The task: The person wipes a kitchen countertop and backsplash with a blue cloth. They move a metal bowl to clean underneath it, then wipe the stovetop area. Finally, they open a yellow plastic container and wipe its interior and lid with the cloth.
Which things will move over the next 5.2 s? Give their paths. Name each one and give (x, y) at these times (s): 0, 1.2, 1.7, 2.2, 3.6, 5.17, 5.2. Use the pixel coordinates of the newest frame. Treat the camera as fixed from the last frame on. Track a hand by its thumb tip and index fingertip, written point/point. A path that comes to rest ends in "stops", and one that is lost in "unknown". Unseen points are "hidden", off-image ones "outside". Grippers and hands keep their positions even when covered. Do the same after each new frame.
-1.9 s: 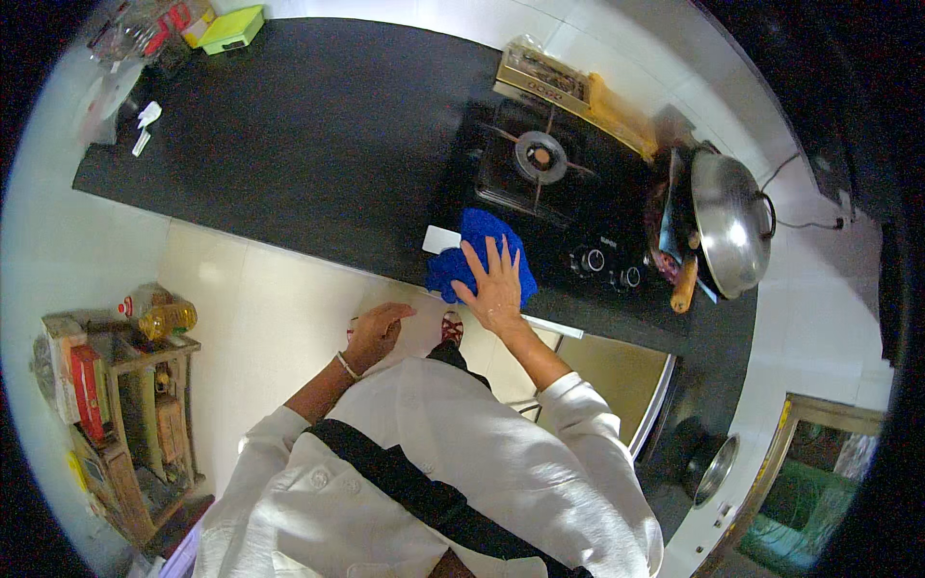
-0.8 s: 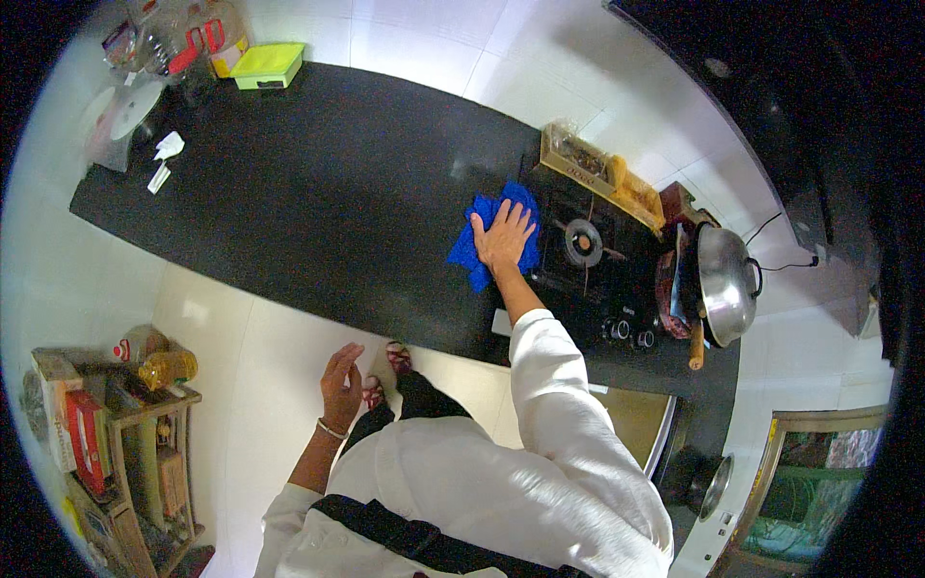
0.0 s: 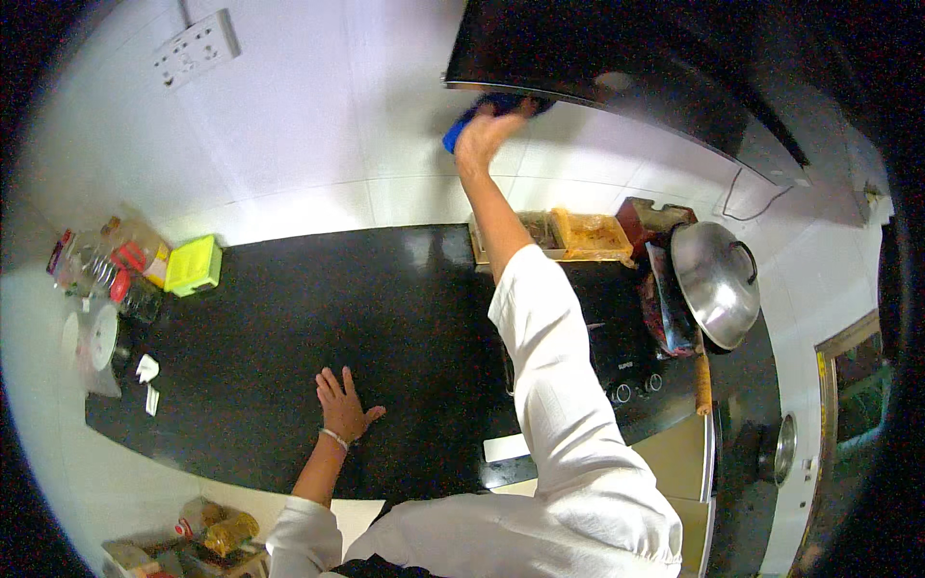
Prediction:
blue cloth: (488, 116) (615, 141) (672, 161) (659, 172) (500, 174) (414, 97) (408, 89)
left hand: (383, 408)/(345, 367) (356, 416)/(319, 386) (362, 419)/(319, 389) unknown
right hand: (502, 110)/(541, 106) (610, 120)/(627, 108) (687, 129)/(706, 125) (665, 160)/(682, 169) (524, 152)/(516, 156) (403, 102)/(409, 59) (399, 91)/(410, 49)

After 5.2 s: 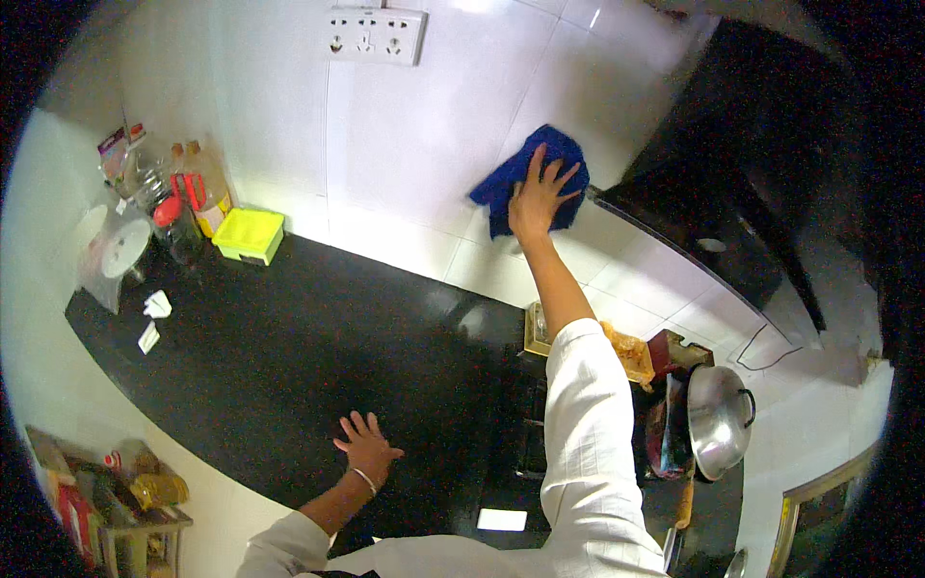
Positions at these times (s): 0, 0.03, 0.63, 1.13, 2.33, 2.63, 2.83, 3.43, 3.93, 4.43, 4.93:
blue cloth: (532, 182) (531, 173) (580, 98) (513, 270) (432, 190) (425, 260) (430, 221) (387, 149) (308, 62) (280, 78) (280, 198)
left hand: (401, 454)/(368, 415) (403, 454)/(371, 414) (410, 458)/(378, 416) (401, 463)/(369, 421) (399, 462)/(368, 422) (401, 460)/(371, 421) (392, 453)/(368, 420) (306, 420)/(302, 396) (243, 396)/(239, 370) (233, 390)/(221, 355) (242, 401)/(226, 358)
right hand: (520, 182)/(542, 147) (521, 171)/(548, 138) (559, 79)/(597, 52) (502, 257)/(540, 259) (418, 202)/(406, 184) (419, 268)/(403, 260) (422, 222)/(414, 209) (378, 149)/(371, 132) (304, 54)/(302, 35) (271, 87)/(256, 65) (278, 211)/(260, 204)

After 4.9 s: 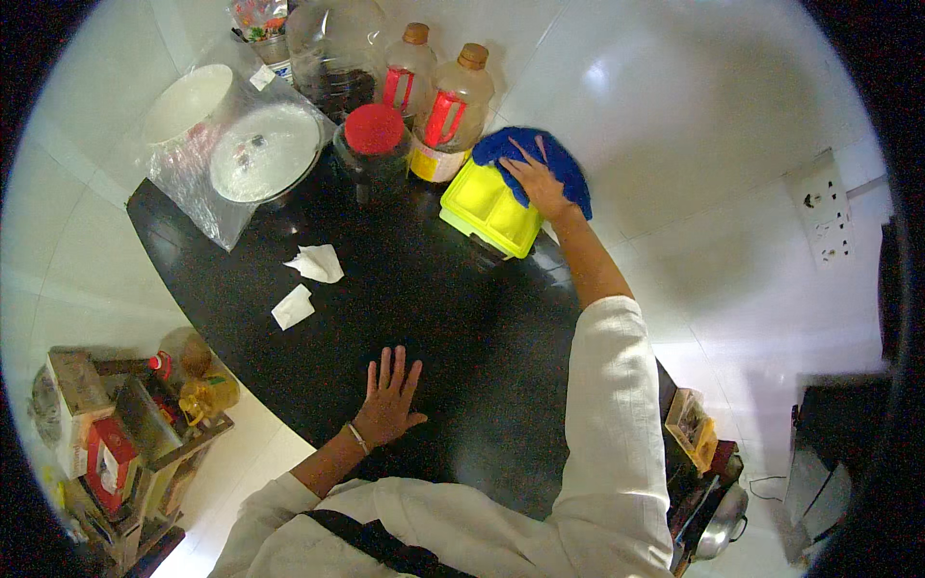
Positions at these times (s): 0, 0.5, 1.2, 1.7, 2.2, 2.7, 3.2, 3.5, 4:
blue cloth: (535, 168) (609, 272) (599, 296) (578, 353) (476, 342) (508, 389) (487, 374) (495, 418) (492, 442)
yellow plastic container with hinged lid: (491, 208) (491, 208) (491, 208) (492, 208) (470, 391) (470, 380) (466, 410) (458, 428) (462, 416)
left hand: (426, 416)/(417, 363) (427, 416)/(419, 363) (433, 338)/(422, 294) (448, 202)/(444, 195) (425, 339)/(428, 327) (432, 346)/(435, 336) (455, 353)/(447, 342) (473, 366)/(468, 361) (471, 355)/(469, 352)
right hand: (525, 181)/(503, 158) (605, 283)/(592, 260) (598, 311)/(588, 290) (587, 358)/(589, 340) (459, 356)/(442, 319) (516, 403)/(527, 374) (494, 388)/(509, 354) (482, 427)/(509, 396) (482, 454)/(498, 425)

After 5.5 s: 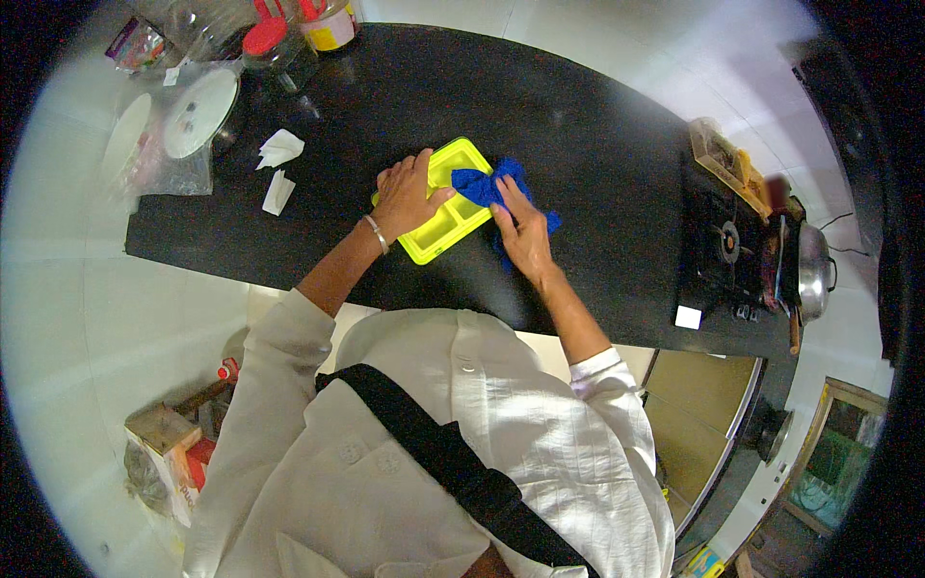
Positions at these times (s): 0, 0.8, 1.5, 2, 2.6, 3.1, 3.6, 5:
blue cloth: (502, 192) (473, 165) (513, 201) (446, 138) (457, 142) (502, 152) (511, 203) (543, 83)
yellow plastic container with hinged lid: (438, 201) (449, 215) (451, 204) (460, 200) (470, 196) (458, 196) (453, 199) (461, 198)
left hand: (453, 191)/(426, 149) (459, 203)/(445, 154) (404, 184)/(397, 172) (407, 169)/(404, 161) (422, 161)/(422, 156) (431, 149)/(414, 131) (462, 271)/(442, 191) (376, 193)/(399, 156)
right hand: (498, 205)/(502, 179) (482, 170)/(480, 151) (507, 214)/(509, 193) (463, 153)/(461, 132) (475, 146)/(469, 135) (511, 154)/(502, 160) (511, 199)/(502, 202) (574, 81)/(565, 83)

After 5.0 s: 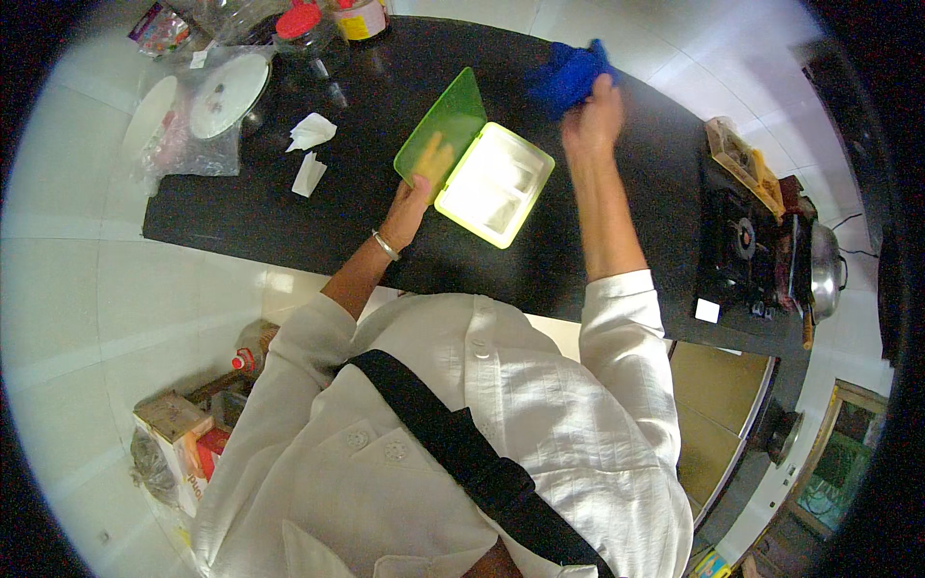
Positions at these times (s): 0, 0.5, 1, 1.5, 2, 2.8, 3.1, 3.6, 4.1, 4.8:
blue cloth: (571, 77) (449, 161) (436, 139) (469, 126) (456, 155) (493, 252) (608, 146) (513, 128) (522, 138) (583, 137)
yellow plastic container with hinged lid: (493, 184) (501, 183) (504, 181) (508, 178) (509, 169) (496, 165) (496, 171) (461, 166) (465, 172) (466, 176)
left hand: (411, 175)/(430, 143) (389, 161)/(429, 117) (385, 164)/(438, 139) (392, 158)/(429, 112) (390, 152)/(426, 107) (431, 164)/(414, 127) (449, 187)/(444, 179) (413, 157)/(417, 163) (425, 149)/(420, 152) (432, 148)/(433, 152)
right hand: (600, 76)/(591, 77) (434, 171)/(452, 143) (426, 158)/(432, 142) (478, 101)/(479, 100) (461, 124)/(460, 121) (501, 231)/(494, 218) (603, 138)/(604, 132) (502, 114)/(503, 122) (508, 141)/(512, 137) (622, 120)/(616, 113)

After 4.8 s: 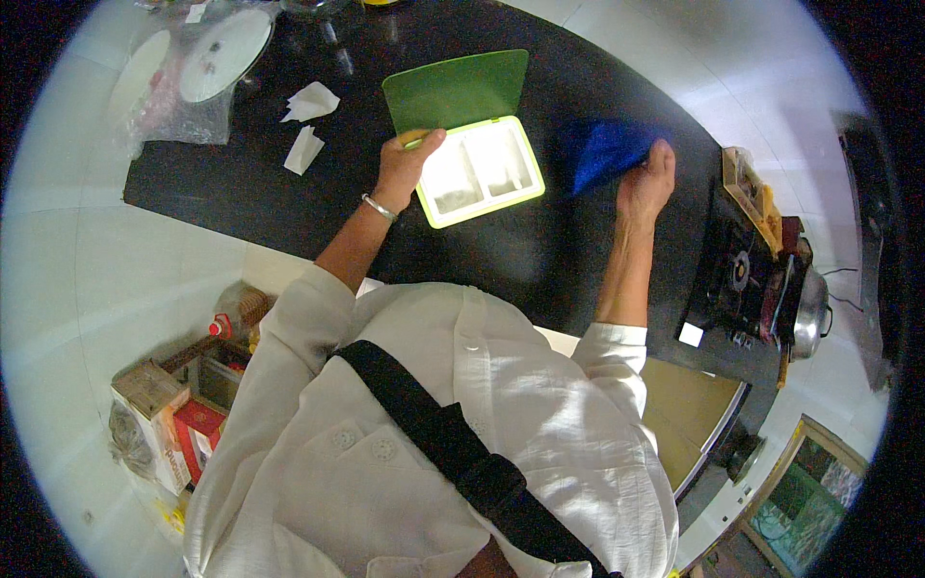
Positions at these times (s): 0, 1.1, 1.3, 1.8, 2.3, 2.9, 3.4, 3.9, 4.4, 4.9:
blue cloth: (607, 150) (568, 149) (567, 154) (566, 149) (566, 152) (566, 151) (567, 147) (569, 158) (568, 165) (558, 178)
yellow plastic container with hinged lid: (477, 171) (479, 172) (479, 174) (480, 173) (482, 170) (481, 173) (481, 171) (483, 164) (494, 161) (495, 159)
right hand: (651, 142)/(646, 133) (529, 156)/(535, 150) (536, 182)/(542, 173) (535, 168)/(540, 160) (529, 150)/(533, 148) (536, 161)/(537, 157) (535, 161)/(537, 157) (542, 174)/(549, 173) (531, 174)/(547, 178) (515, 188)/(527, 196)

